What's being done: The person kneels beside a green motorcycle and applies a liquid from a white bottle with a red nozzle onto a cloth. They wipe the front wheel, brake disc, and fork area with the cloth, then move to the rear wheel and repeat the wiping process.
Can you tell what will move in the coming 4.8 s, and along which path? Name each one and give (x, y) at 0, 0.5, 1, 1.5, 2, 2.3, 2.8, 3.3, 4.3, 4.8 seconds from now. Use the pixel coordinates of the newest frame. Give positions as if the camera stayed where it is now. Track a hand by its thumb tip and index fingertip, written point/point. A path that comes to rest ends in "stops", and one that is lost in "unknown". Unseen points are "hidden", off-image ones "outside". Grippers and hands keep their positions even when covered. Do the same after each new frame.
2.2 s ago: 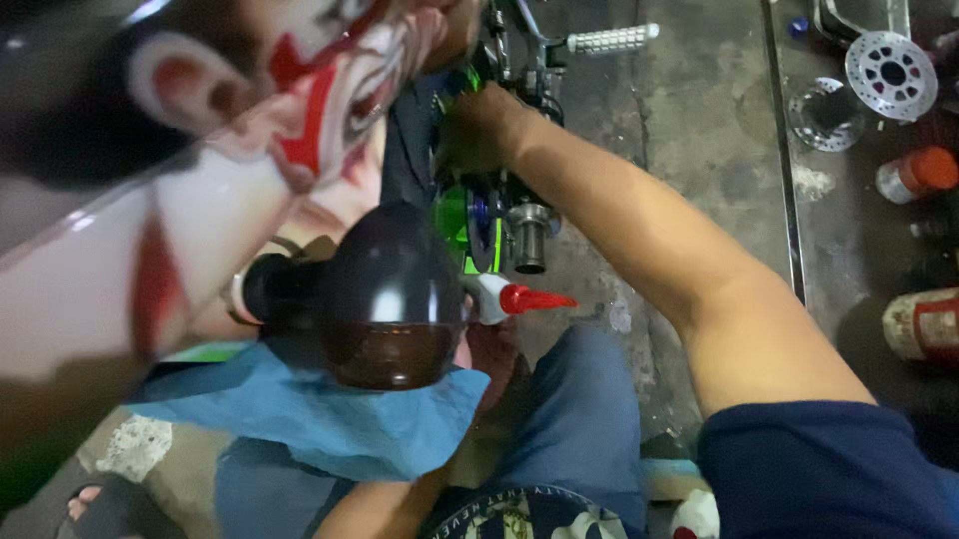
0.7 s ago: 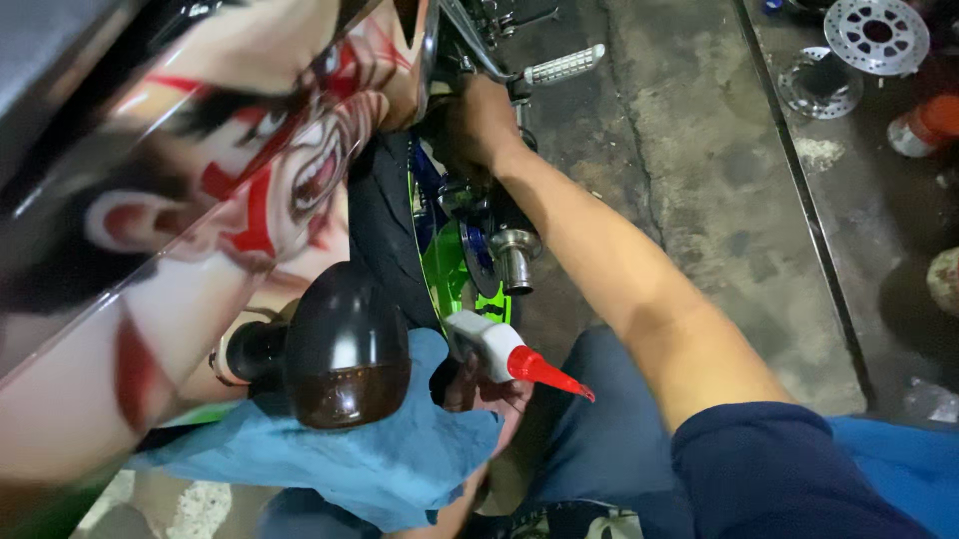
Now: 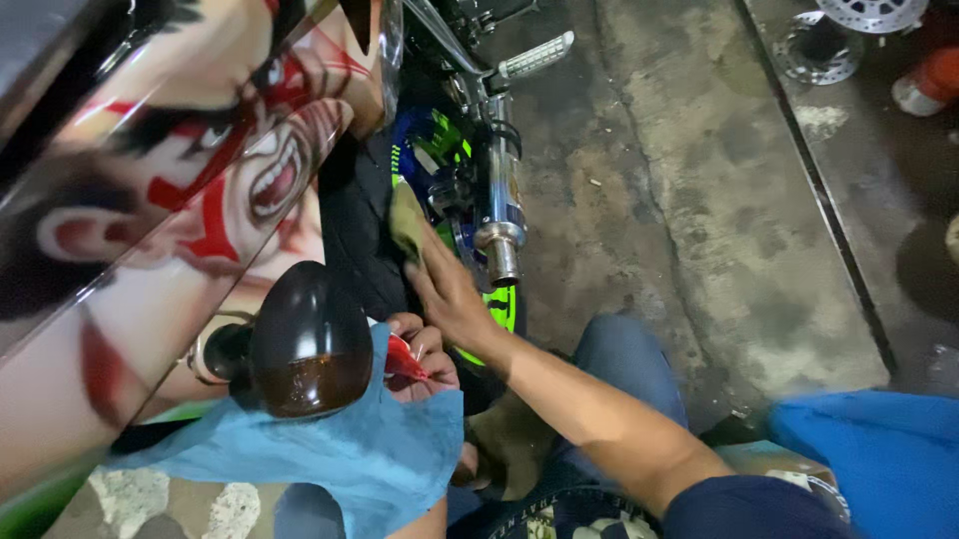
olive wiping cloth: (406, 222) (406, 218) (416, 247) (425, 264) (444, 270) (424, 239) (416, 227) (422, 229) (417, 236) (410, 218)
right hand: (406, 267)/(406, 220) (422, 244)/(414, 217) (428, 273)/(419, 252) (429, 288)/(426, 270) (440, 300)/(436, 278) (432, 254)/(416, 254) (433, 206)/(399, 206) (431, 200)/(390, 201) (442, 244)/(405, 240) (428, 212)/(375, 225)

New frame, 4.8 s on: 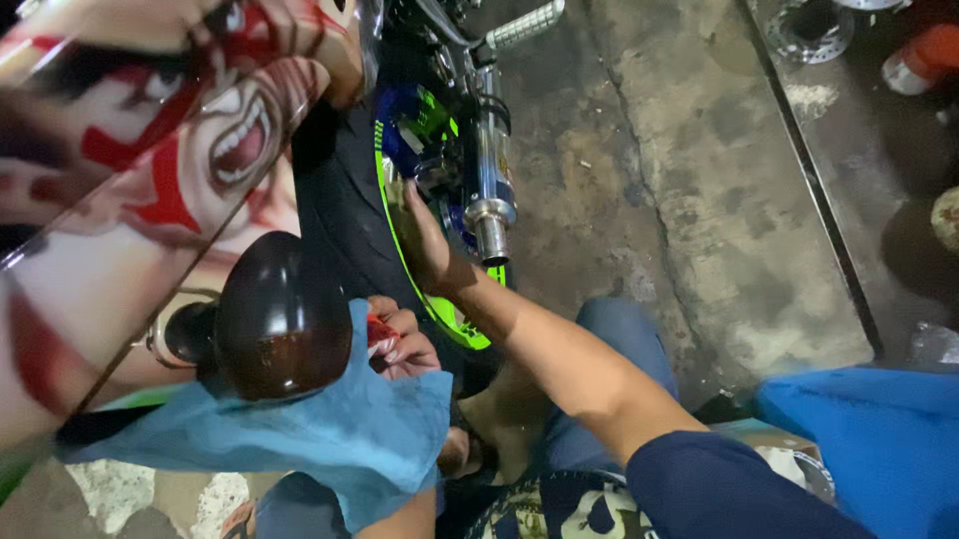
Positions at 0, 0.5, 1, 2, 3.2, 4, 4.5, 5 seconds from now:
white bottle with red nozzle: (373, 331) (388, 295) (379, 284) (356, 261) (411, 305) (428, 303) (409, 260) (415, 254)
olive wiping cloth: (396, 202) (396, 202) (452, 240) (424, 230) (509, 286) (515, 334) (492, 292) (430, 252)
left hand: (364, 326)/(372, 311) (377, 331)/(383, 312) (372, 318)/(374, 298) (358, 312)/(351, 296) (408, 328)/(401, 320) (402, 331)/(399, 319) (402, 320)/(391, 303) (405, 317)/(395, 300)
right hand: (414, 196)/(360, 209) (414, 292)/(409, 251) (461, 268)/(459, 261) (404, 250)/(395, 223) (511, 272)/(494, 260) (515, 276)/(493, 272) (494, 263)/(494, 255) (420, 264)/(423, 226)

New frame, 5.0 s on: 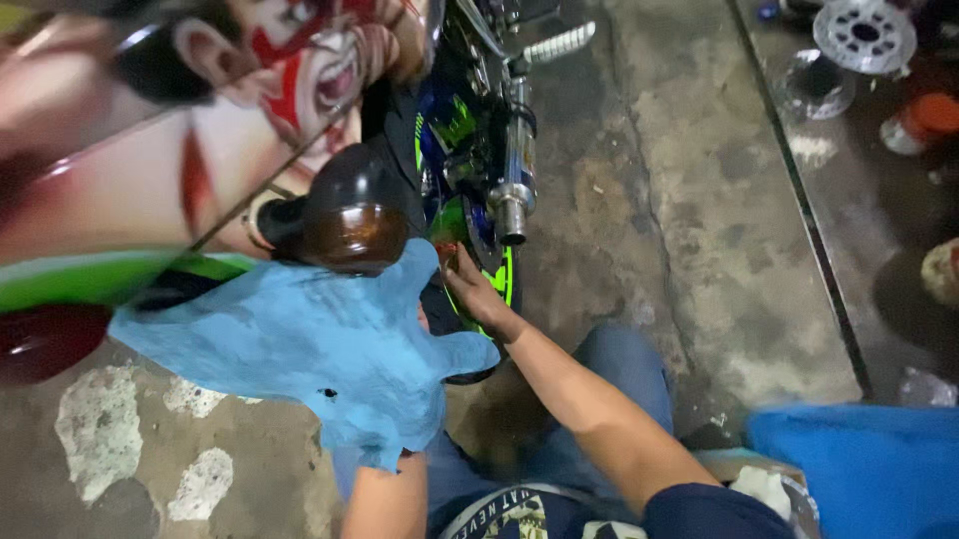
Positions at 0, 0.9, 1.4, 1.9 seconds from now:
olive wiping cloth: (450, 258) (458, 266) (454, 275) (480, 307)
left hand: (423, 307)/(415, 293) (451, 312)/(423, 282) unknown
right hand: (439, 266)/(445, 233) (461, 283)/(455, 258) (468, 290)/(461, 275) (491, 305)/(478, 302)

